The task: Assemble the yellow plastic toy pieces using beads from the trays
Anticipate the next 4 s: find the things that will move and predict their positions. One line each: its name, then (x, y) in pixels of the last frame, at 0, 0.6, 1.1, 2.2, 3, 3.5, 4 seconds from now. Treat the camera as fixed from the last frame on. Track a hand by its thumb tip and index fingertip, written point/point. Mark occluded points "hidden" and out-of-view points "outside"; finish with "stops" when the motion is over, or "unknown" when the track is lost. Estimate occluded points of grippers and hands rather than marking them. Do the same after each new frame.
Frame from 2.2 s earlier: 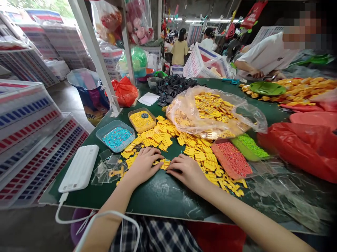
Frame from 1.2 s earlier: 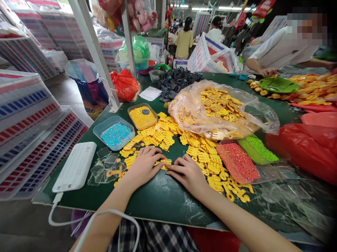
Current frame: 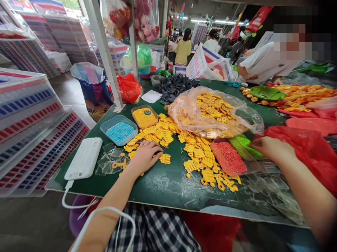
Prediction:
right hand: (244, 138)/(250, 142) (167, 165)/(167, 164) (168, 164)/(166, 162) (182, 162)/(182, 162) (185, 161)/(184, 163) (171, 162)/(171, 164) (170, 164)/(169, 166)

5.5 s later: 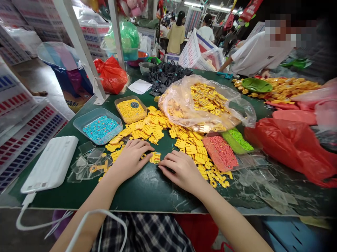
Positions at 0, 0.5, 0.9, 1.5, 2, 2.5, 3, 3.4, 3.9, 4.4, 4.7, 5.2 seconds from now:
clear square plastic cover: hidden hidden hidden hidden (263, 188) (279, 194) (179, 162) (161, 153) (162, 155) (157, 156) stops
left hand: (153, 154)/(153, 152) (153, 152)/(153, 150) (153, 153)/(154, 152) (155, 155)/(154, 153) (155, 154)/(153, 152) (155, 154)/(153, 152) (159, 157)/(162, 156) (159, 154)/(158, 157) (163, 164)/(161, 149) (151, 162)/(155, 152) stops
right hand: (159, 166)/(159, 166) (183, 154)/(180, 154) (220, 187)/(216, 181) (215, 187)/(210, 178) (255, 190)/(256, 180) (266, 187)/(283, 186) (176, 167)/(182, 156) (158, 157)/(164, 151) (164, 153)/(164, 150) (160, 162)/(160, 151) (160, 163)/(159, 154) (159, 163)/(159, 155)

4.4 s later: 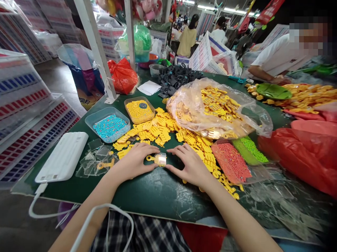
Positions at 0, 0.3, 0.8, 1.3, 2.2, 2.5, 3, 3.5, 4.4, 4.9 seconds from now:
clear square plastic cover: (162, 159) (161, 160) (161, 160) (162, 159) (168, 155) (167, 154) (167, 154) (160, 161) stops
left hand: (157, 164)/(160, 155) (158, 165)/(162, 156) (158, 165)/(162, 157) (160, 164)/(163, 152) (164, 160)/(163, 161) (163, 159)/(162, 162) (159, 153)/(158, 155) (157, 152)/(161, 152) (159, 162)/(161, 156) (158, 162)/(163, 155)
right hand: (166, 165)/(166, 154) (165, 167)/(165, 157) (164, 166)/(165, 158) (164, 166)/(166, 158) (166, 162)/(174, 158) (166, 162)/(173, 158) (166, 162)/(172, 158) (163, 167)/(163, 158) stops

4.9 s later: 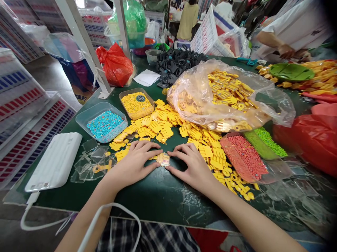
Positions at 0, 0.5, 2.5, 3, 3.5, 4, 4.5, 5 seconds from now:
yellow slotted toy piece with ring: hidden hidden (187, 144) (183, 145) (179, 155) (179, 155) (179, 158) (175, 161)
small yellow plastic scrap: hidden hidden hidden hidden (184, 143) (175, 146) (171, 142) (167, 150)
right hand: (167, 165)/(167, 155) (166, 166)/(166, 156) (197, 145)/(194, 147) (201, 146)/(197, 144) (190, 147)/(187, 144) (175, 161)/(175, 144) (173, 162)/(181, 157) (171, 171)/(176, 156)

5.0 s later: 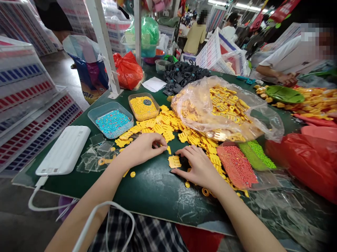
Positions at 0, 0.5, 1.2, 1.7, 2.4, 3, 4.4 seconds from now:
yellow slotted toy piece with ring: (174, 162) (173, 164) (169, 170) (169, 174) (162, 172) (161, 170) (167, 161)
left hand: (167, 148)/(166, 149) (166, 162)/(170, 164) (164, 170)/(163, 170) (167, 173)/(170, 166) (123, 119)/(125, 121) (128, 127)/(125, 131) (174, 156)/(170, 157)
right hand: (170, 170)/(176, 158) (169, 170)/(177, 163) (179, 160)/(176, 156) (180, 160)/(176, 154) (168, 176)/(168, 171) (169, 172)/(168, 169) (169, 165)/(172, 159)

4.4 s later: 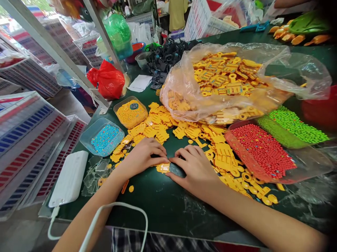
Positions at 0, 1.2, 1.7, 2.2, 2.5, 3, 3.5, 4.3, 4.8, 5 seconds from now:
left hand: (170, 161)/(167, 162) (174, 162)/(166, 163) (174, 166)/(165, 162) unknown
right hand: (167, 171)/(170, 163) (168, 170)/(172, 166) (168, 171)/(172, 165) (168, 170)/(171, 164) (169, 169)/(170, 164) (169, 168)/(171, 165) (169, 170)/(171, 165) (168, 171)/(172, 167) (169, 171)/(173, 170) (169, 171)/(174, 170)

